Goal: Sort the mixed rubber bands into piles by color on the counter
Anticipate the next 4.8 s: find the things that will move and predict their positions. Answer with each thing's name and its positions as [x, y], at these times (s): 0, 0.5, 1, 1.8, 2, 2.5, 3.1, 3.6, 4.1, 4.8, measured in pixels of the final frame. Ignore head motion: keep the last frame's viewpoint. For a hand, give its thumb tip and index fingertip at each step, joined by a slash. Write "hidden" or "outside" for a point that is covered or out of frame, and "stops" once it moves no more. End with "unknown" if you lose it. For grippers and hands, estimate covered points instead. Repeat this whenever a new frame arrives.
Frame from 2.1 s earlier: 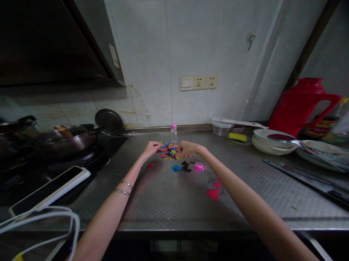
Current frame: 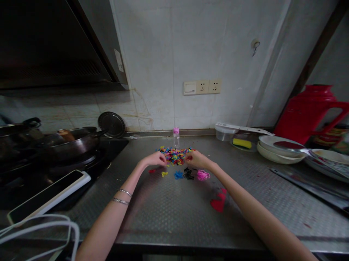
yellow rubber band: hidden hidden hidden [175, 162] [167, 171] hidden hidden hidden hidden hidden
yellow rubber band: hidden hidden hidden hidden hidden [173, 162] [168, 170] hidden hidden hidden
red rubber band: hidden hidden hidden hidden hidden hidden hidden hidden [162, 160] [150, 168]
left hand: [167, 167]/[166, 167] [166, 163]/[166, 164] [165, 157]/[164, 158] [165, 158]/[166, 159] [168, 162]/[169, 161] [170, 165]/[174, 165] [168, 170]/[168, 171] [163, 160]/[164, 161] [162, 162]/[164, 163] [148, 168]/[149, 168]
right hand: [188, 162]/[185, 163] [183, 164]/[180, 165] [182, 162]/[183, 163] [178, 162]/[177, 164] [170, 171]/[169, 173] [187, 158]/[184, 157] [181, 163]/[182, 163] [183, 160]/[183, 160] [170, 170]/[169, 170] [195, 154]/[192, 154]

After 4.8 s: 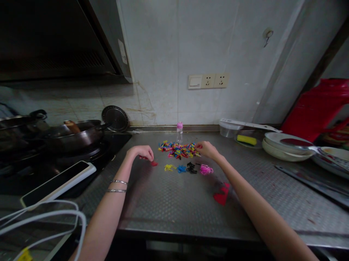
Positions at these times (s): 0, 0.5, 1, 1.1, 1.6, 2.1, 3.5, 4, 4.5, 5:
left hand: [152, 161]/[152, 161] [166, 164]/[169, 162] [176, 169]/[177, 167] [175, 169]/[177, 167] [171, 164]/[172, 164] [169, 149]/[168, 151] [169, 156]/[168, 157] stops
right hand: [197, 149]/[195, 149] [201, 165]/[200, 165] [199, 164]/[199, 165] [199, 164]/[200, 165] [197, 159]/[196, 161] [200, 156]/[199, 155] [203, 158]/[201, 160] stops

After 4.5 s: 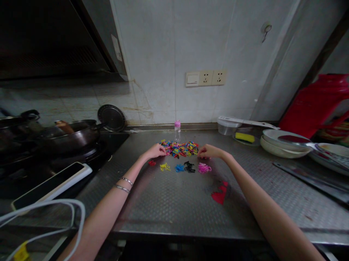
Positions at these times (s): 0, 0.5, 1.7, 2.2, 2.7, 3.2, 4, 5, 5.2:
pink rubber band: hidden [166, 154] [168, 149] [202, 159] hidden hidden hidden hidden hidden
left hand: [166, 154]/[166, 156] [165, 154]/[166, 155] [167, 149]/[166, 150] [200, 162]/[200, 163] [184, 151]/[185, 153] [173, 153]/[173, 154] [178, 156]/[177, 157] stops
right hand: [200, 157]/[199, 158] [200, 156]/[199, 158] [201, 155]/[199, 157] [204, 148]/[202, 149] [199, 152]/[196, 151] [200, 148]/[196, 146] [196, 155]/[192, 155] stops

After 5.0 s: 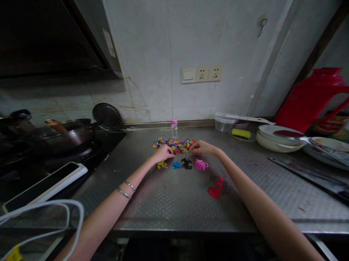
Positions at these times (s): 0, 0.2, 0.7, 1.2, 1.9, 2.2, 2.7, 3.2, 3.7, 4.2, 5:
red rubber band: hidden hidden hidden hidden hidden hidden hidden [177, 147] [176, 147] [177, 149] [164, 152]
left hand: [175, 156]/[173, 156] [173, 155]/[174, 156] [173, 152]/[173, 153] [168, 151]/[168, 152] [166, 155]/[166, 157] [165, 152]/[164, 154] [167, 149]/[168, 151] [175, 151]/[176, 147] [175, 149]/[176, 149] [176, 152]/[178, 144] [164, 153]/[164, 154]
right hand: [193, 153]/[190, 154] [193, 153]/[190, 154] [193, 153]/[190, 154] [193, 152]/[189, 153] [184, 154]/[180, 152] [184, 153]/[180, 152] [184, 151]/[180, 150] [182, 148]/[179, 147] [181, 150]/[177, 148] [182, 150]/[177, 146] [185, 148]/[181, 144]

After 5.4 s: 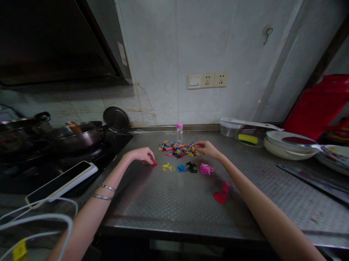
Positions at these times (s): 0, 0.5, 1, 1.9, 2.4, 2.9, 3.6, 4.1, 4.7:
left hand: [152, 164]/[154, 163] [172, 154]/[173, 155] [186, 154]/[187, 154] [190, 156]/[191, 156] [188, 151]/[189, 152] [172, 154]/[173, 155] [166, 155]/[167, 156] [166, 155]/[168, 156] [162, 153]/[164, 154]
right hand: [196, 149]/[193, 147] [203, 153]/[200, 153] [200, 155]/[197, 154] [203, 152]/[198, 151] [203, 152]/[197, 151] [188, 153]/[183, 150] [182, 154]/[177, 153] [192, 150]/[188, 149] [196, 152]/[191, 152]

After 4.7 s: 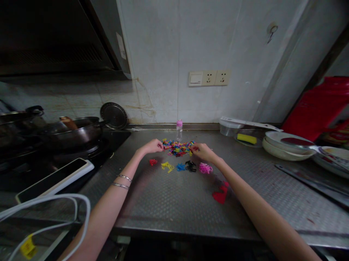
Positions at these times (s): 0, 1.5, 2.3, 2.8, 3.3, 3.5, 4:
yellow rubber band: hidden hidden [190, 147] [182, 148] [181, 147] [181, 147] [167, 158]
left hand: [161, 151]/[163, 152] [170, 153]/[169, 153] [168, 152]/[169, 154] [176, 150]/[176, 150] [180, 150]/[181, 151] [181, 150]/[181, 150] [165, 159]/[165, 159]
right hand: [195, 151]/[190, 151] [178, 158]/[172, 155] [192, 148]/[186, 145] [186, 151]/[183, 147] [184, 151]/[181, 146] [184, 150]/[181, 146] [203, 155]/[196, 152]

